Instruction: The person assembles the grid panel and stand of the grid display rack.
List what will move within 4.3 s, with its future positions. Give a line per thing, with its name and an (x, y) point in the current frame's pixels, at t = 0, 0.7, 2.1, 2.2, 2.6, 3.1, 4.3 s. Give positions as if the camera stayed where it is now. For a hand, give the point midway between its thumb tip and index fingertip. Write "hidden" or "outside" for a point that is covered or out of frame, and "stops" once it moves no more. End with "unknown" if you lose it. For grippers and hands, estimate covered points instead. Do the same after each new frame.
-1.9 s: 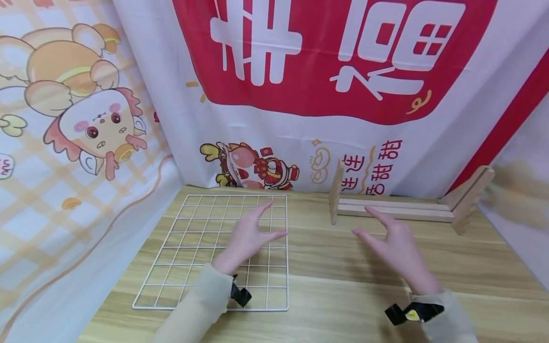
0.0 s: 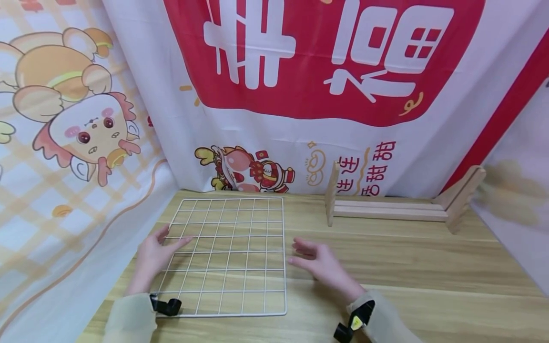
white wire grid panel: (219, 250) (220, 249) (243, 252) (244, 252) (245, 253) (250, 254) (249, 234)
left hand: (174, 230) (167, 235) (182, 239) (183, 240) (186, 243) (187, 244) (184, 220)
right hand: (287, 248) (280, 257) (306, 256) (307, 256) (309, 255) (307, 255) (310, 244)

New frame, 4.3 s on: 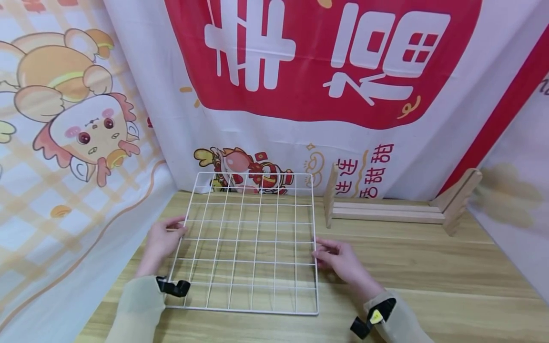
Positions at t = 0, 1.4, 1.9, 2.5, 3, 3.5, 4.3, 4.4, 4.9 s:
white wire grid panel: (248, 235) (247, 211) (246, 208) stops
left hand: (182, 221) (174, 198) (170, 195) (166, 194) (164, 196) (163, 196) (193, 190) (199, 190) (214, 191)
right hand: (309, 246) (313, 225) (314, 224) stops

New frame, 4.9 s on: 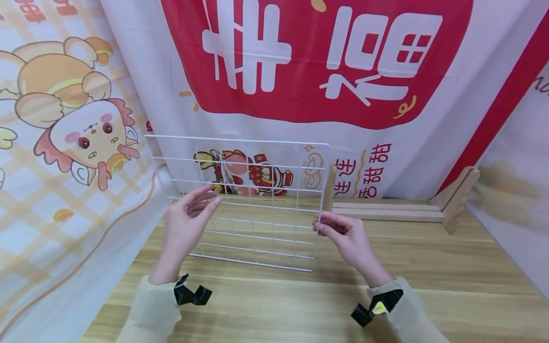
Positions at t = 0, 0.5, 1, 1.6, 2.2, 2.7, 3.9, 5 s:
right hand: (313, 221) (313, 222) (313, 223) (313, 221) (316, 220) (339, 204) (400, 201) (441, 210)

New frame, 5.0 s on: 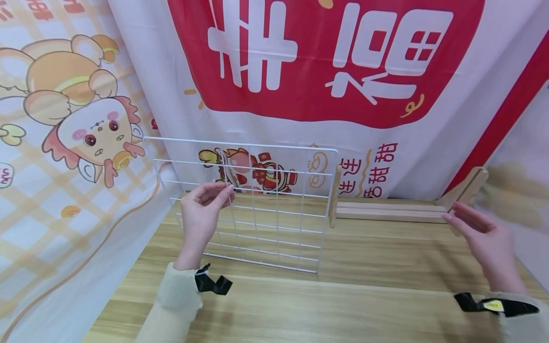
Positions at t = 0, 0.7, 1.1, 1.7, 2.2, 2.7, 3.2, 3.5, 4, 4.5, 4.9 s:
wooden rack stand: (393, 212) (393, 212) (393, 212) (393, 212) (393, 212) (393, 212) (392, 211) (392, 211) (393, 212) (383, 214) (382, 215)
right hand: (448, 211) (465, 209) (469, 207) (468, 204) (469, 195) (468, 189) (468, 189) (468, 190) (464, 188) (462, 188) (453, 187)

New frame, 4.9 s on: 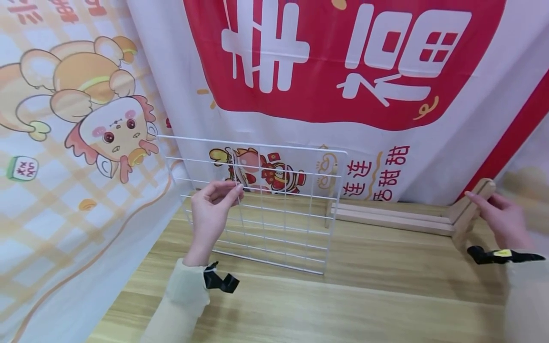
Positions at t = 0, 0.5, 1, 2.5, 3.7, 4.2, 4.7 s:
wooden rack stand: (391, 218) (379, 222) (379, 223) (343, 232) (318, 237) (311, 237) (307, 237)
right hand: (467, 192) (459, 202) (460, 206) (420, 207) (392, 210) (381, 207) (377, 206)

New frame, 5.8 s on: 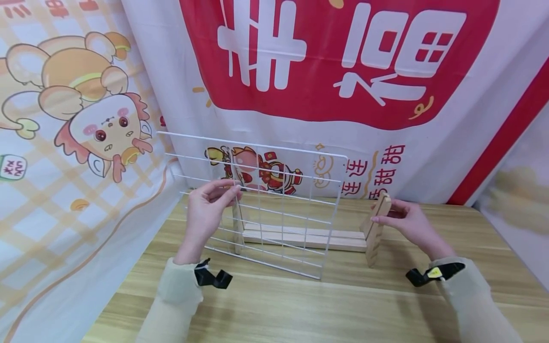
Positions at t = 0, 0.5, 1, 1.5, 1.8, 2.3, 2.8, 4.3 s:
white wire grid panel: (252, 213) (256, 216) (260, 212) (265, 214) (269, 212) (277, 198) (282, 177) (308, 109)
left hand: (234, 185) (241, 188) (243, 180) (248, 178) (252, 173) (262, 155) (267, 134) (289, 65)
right hand: (371, 210) (371, 210) (370, 212) (370, 219) stops

